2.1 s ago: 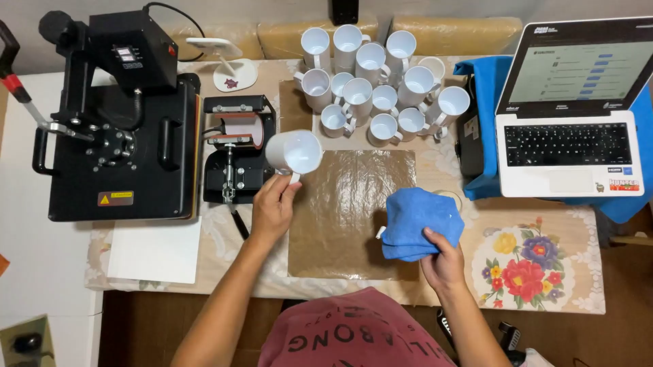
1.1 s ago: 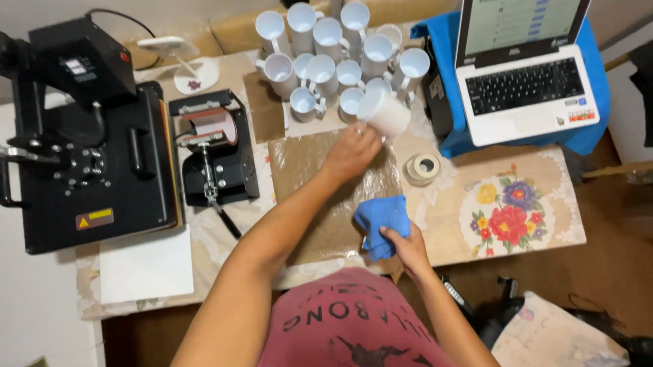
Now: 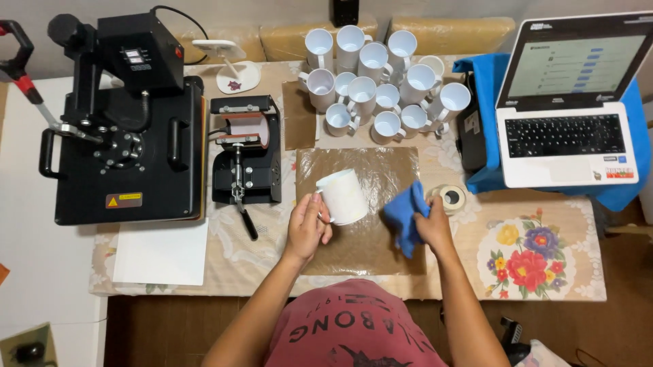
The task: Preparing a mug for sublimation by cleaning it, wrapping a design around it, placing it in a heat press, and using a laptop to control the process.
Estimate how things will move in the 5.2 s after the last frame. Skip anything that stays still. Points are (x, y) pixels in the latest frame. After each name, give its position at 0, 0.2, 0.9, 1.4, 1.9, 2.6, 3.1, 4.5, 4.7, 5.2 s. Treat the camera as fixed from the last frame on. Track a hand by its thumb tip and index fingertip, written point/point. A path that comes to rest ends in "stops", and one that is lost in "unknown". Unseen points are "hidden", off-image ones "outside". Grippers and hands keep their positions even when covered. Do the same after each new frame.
white mug: (343, 197) (334, 199) (283, 207) (239, 210) (273, 205) (343, 231) (330, 223) (329, 199) (318, 200) (336, 200)
blue cleaning cloth: (405, 216) (420, 254) (441, 244) stops
small brown and white wrap sheet: (299, 115) (299, 115) (299, 115) (300, 121) (325, 170) (393, 224) (396, 219) (359, 217) (357, 198) (369, 191)
left hand: (313, 195)/(324, 208) (305, 203)/(317, 212) (254, 212)/(267, 228) (224, 225)/(226, 237) (252, 203)/(251, 216) (328, 220)/(338, 218) (320, 209)/(347, 198) (305, 199)/(311, 203) (296, 199)/(303, 198) (310, 201)/(322, 202)
right hand: (417, 213)/(426, 204) (427, 234)/(432, 220) (318, 147)/(326, 146) (320, 139)/(324, 142) (350, 170)/(351, 179) (408, 197)/(407, 200) (416, 192)/(408, 192) (363, 239)/(326, 245) (379, 199)/(355, 189) (369, 206)/(356, 224)

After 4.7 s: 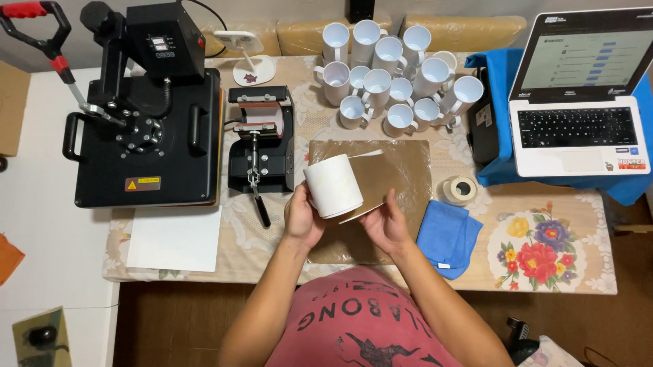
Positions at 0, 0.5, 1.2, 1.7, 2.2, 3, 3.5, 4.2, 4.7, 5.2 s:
white mug: (334, 186) (352, 186) (364, 189) (360, 200) (350, 203) (351, 203) (353, 202) (350, 198) (348, 196) (344, 199)
small brown and white wrap sheet: (371, 185) (383, 177) (372, 188) (353, 205) (347, 209) (347, 209) (350, 209) (349, 210) stops
left hand: (312, 185)/(319, 183) (326, 186)/(338, 188) (375, 219)/(343, 172) (355, 202)/(353, 181) (351, 200)/(349, 181) (357, 195)/(351, 178) (363, 205)/(348, 183) (362, 221)/(353, 178) (368, 225)/(360, 192) (367, 228)/(356, 198)
right hand: (393, 187)/(368, 177) (383, 193)/(370, 211) (389, 200)/(390, 185) (387, 204)/(385, 191) (369, 210)/(372, 194) (355, 242)/(365, 190) (367, 217)/(375, 194) (365, 213)/(375, 202) (367, 214)/(377, 205) (362, 217)/(376, 201)

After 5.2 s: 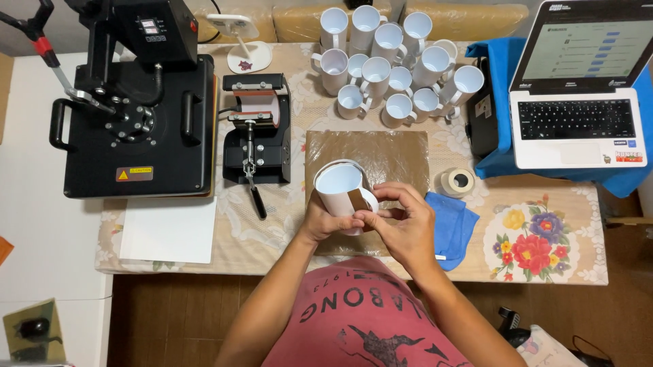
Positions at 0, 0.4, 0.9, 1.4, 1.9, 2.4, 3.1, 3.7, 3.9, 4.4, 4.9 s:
white mug: (341, 192) (342, 190) (342, 196) (351, 200) (352, 202) (351, 198) (341, 195) (345, 195) (349, 195) (364, 195) (353, 164)
small brown and white wrap sheet: (342, 204) (343, 203) (343, 204) (339, 206) (340, 210) (341, 205) (340, 206) (346, 207) (350, 208) (368, 208) (355, 177)
left hand: (363, 222)/(353, 192) (365, 222)/(358, 184) (360, 221)/(363, 183) (328, 199)/(372, 182) (332, 200)/(366, 189) (345, 212)/(370, 181) (353, 222)/(367, 177) (354, 223)/(369, 176) (363, 223)/(373, 175) (383, 226)/(370, 172) (312, 179)/(269, 136)
right hand: (359, 211)/(374, 195) (358, 210)/(374, 204) (357, 215)/(373, 204) (364, 237)/(359, 211) (363, 237)/(360, 209) (349, 237)/(365, 200) (362, 216)/(378, 212) (367, 215)/(379, 204) (372, 213)/(385, 205) (381, 217)/(401, 205) (360, 181)/(379, 173)

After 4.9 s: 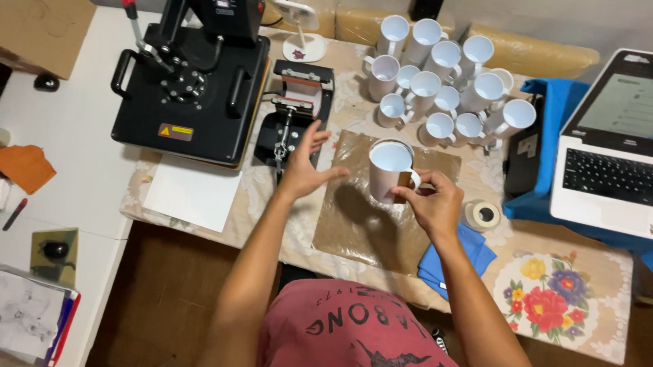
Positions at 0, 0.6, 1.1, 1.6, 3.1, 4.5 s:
white mug: (391, 171) (345, 151) (334, 134) (356, 118) (326, 99) (317, 104)
small brown and white wrap sheet: (390, 183) (349, 165) (339, 148) (361, 125) (330, 105) (319, 112)
left hand: (348, 175)/(317, 124) (276, 63)/(252, 26) (277, 49)/(248, 19) (298, 191)/(290, 176) (297, 183)/(288, 181) (295, 185)/(289, 181)
right hand: (393, 189)/(414, 186) (341, 164)/(358, 163) (328, 145)/(345, 142) (358, 127)/(368, 114) (347, 116)/(354, 105) (324, 97)/(326, 98)

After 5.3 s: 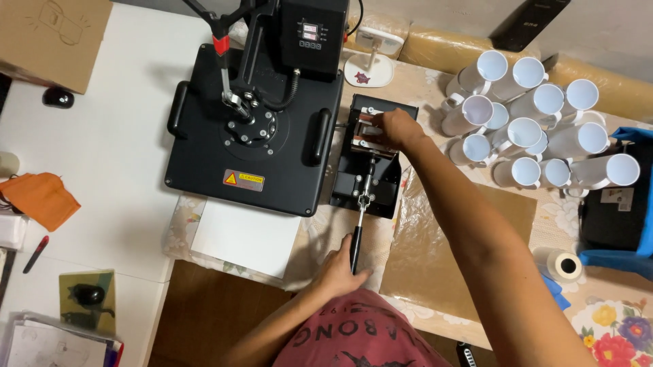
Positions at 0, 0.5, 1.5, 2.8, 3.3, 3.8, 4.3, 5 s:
blue cleaning cloth: (555, 293) (555, 293) (555, 293) (619, 353) outside (497, 165) (496, 246) (527, 267)
small brown and white wrap sheet: (371, 139) (376, 133) (384, 134) stops
black mug press lever: (355, 250) (376, 196) (371, 140) (492, 197) stops
left hand: (371, 279)/(354, 239) (386, 202)/(382, 187) (386, 136)/(370, 129) (608, 297)/(592, 275) (599, 361)/(578, 336) (476, 210)/(463, 198) (461, 270)/(455, 258) outside
right hand: (375, 136)/(375, 130) (393, 124)/(392, 118) (414, 221)/(417, 213) (553, 314)/(558, 306) (587, 342)/(586, 340) (618, 345)/(616, 344) outside outside

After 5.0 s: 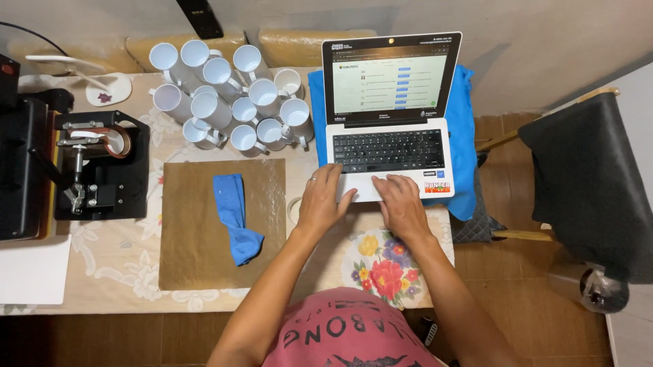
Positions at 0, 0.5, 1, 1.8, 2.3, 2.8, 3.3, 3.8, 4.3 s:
left hand: (354, 191)/(340, 168) (369, 201)/(352, 177) (367, 203)/(353, 179) (367, 207)/(352, 183) stops
right hand: (382, 199)/(374, 177) (389, 200)/(384, 184) (392, 199)/(389, 184) (391, 199)/(390, 184) (386, 204)/(371, 192) (390, 198)/(378, 190) (390, 197)/(377, 190) (389, 200)/(378, 188) (396, 199)/(395, 182)

